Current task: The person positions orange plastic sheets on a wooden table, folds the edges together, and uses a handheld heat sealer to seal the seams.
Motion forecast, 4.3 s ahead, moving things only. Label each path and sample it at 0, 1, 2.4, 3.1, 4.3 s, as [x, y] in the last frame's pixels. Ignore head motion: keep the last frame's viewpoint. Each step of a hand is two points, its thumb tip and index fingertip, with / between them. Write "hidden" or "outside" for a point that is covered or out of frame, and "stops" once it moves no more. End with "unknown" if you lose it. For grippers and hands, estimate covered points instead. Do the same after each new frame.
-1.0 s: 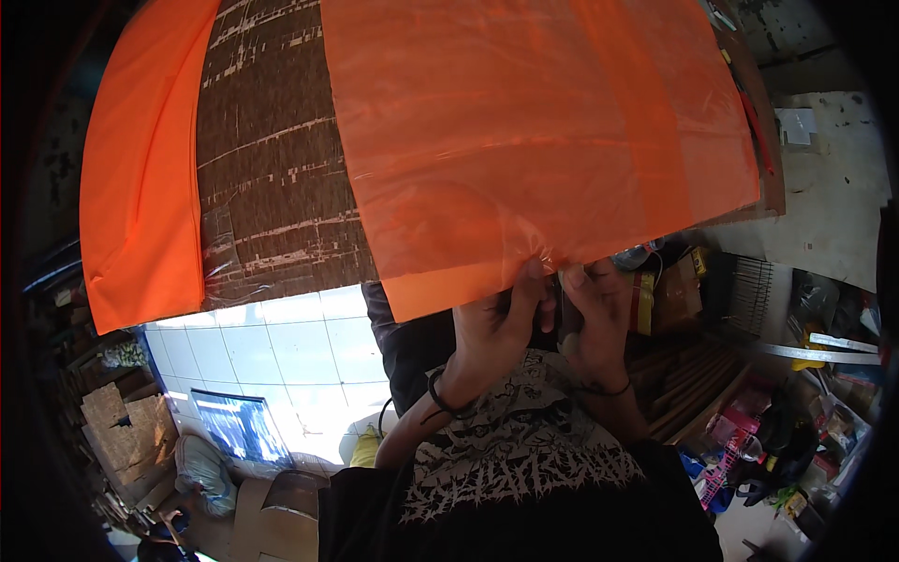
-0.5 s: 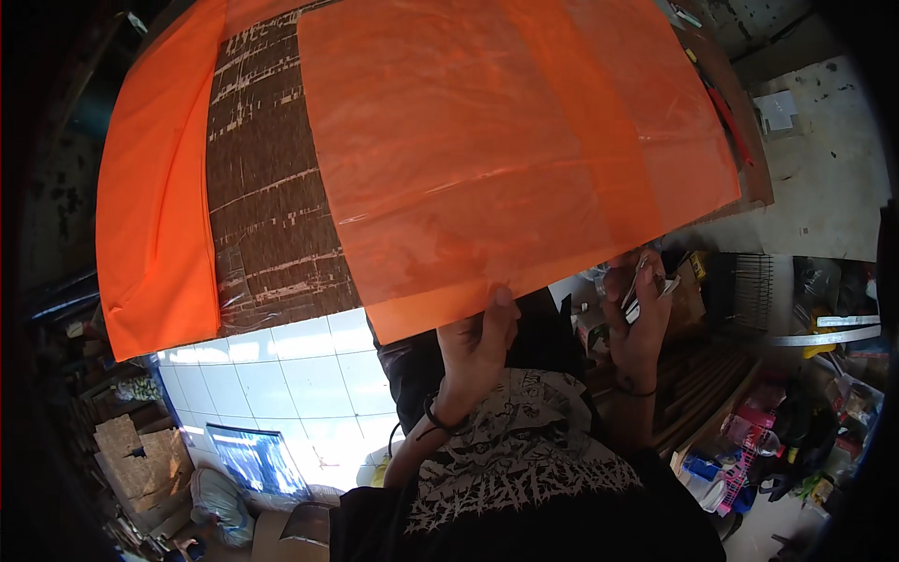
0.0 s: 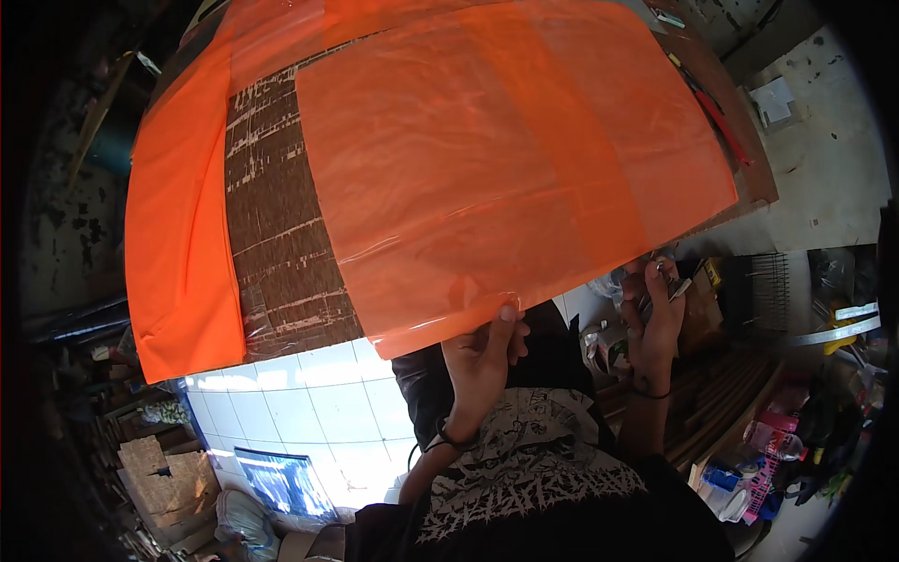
translucent orange plastic sheet: [508, 152] [503, 164] [497, 169] [515, 162] [552, 109]
small metal stapler: [666, 288] [566, 340] [593, 336] [734, 293] [806, 151]
left hand: [508, 303]/[515, 304] [495, 311]/[503, 305] [500, 317]/[497, 292] [351, 387]/[342, 357] [185, 184]/[198, 173]
right hand: [651, 262]/[649, 266] [536, 329]/[532, 298] [534, 319]/[549, 281] [747, 270]/[728, 273] [792, 114]/[791, 128]

